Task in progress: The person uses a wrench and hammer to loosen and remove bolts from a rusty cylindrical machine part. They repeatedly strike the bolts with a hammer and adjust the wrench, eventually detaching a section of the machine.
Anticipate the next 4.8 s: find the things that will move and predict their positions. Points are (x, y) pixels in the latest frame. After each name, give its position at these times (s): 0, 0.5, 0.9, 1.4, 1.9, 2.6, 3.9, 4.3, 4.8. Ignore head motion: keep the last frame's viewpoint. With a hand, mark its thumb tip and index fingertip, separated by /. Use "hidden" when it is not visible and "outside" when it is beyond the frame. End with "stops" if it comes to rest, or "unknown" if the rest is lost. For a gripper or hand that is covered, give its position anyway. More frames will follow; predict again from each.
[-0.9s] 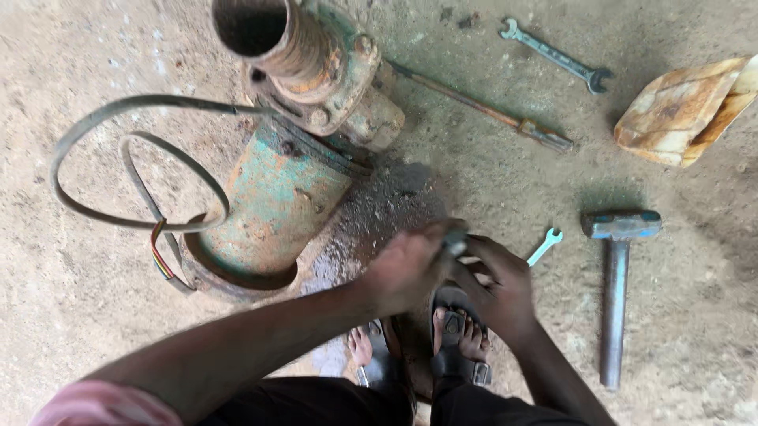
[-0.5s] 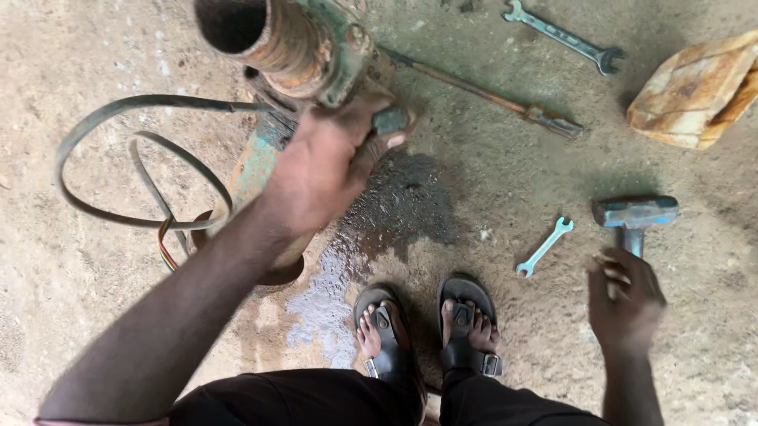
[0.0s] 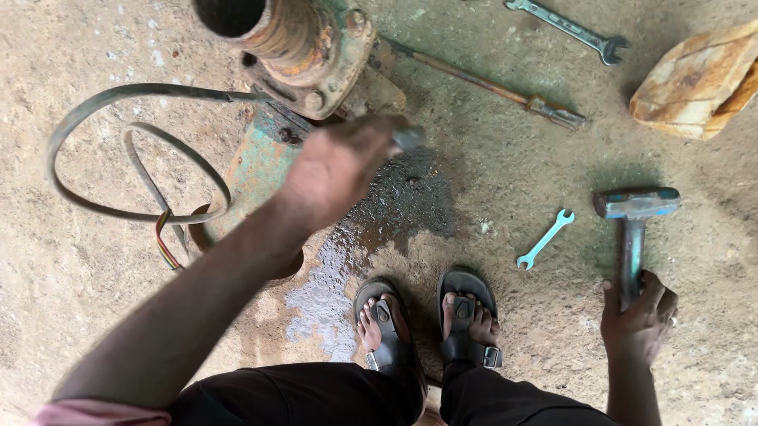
blue-headed sledge hammer: (632, 248) (640, 236) (695, 217) (600, 182) (562, 200) (543, 176) outside (581, 208) (558, 208)
steel chisel: (393, 141) (403, 136) (407, 143) (422, 146) (413, 134) (409, 132) (416, 128) (420, 126) (418, 120)
left hand: (386, 134)/(410, 125) (403, 143)/(435, 110) (417, 156)/(430, 122) (440, 148)/(454, 121) (431, 148)/(437, 112) (421, 144)/(432, 111) (426, 144)/(433, 106) (423, 145)/(436, 113) (431, 137)/(435, 112)
right hand: (604, 286)/(643, 279) (577, 266)/(591, 265) (609, 223)/(612, 228) (540, 219)/(548, 226) (529, 231)/(540, 231) (559, 218)/(553, 217) outside (524, 230)/(536, 227) (519, 235)/(530, 231)

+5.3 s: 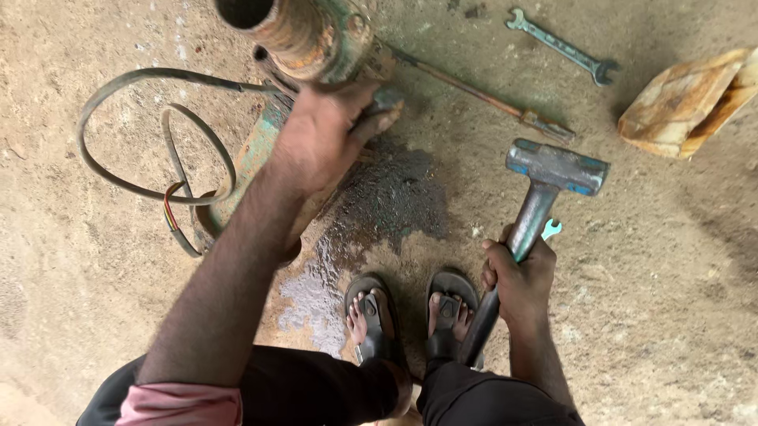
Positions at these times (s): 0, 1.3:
blue-headed sledge hammer: (532, 219) (454, 158)
steel chisel: (371, 105) (366, 122)
right hand: (488, 244)/(498, 242) (463, 214)/(467, 201)

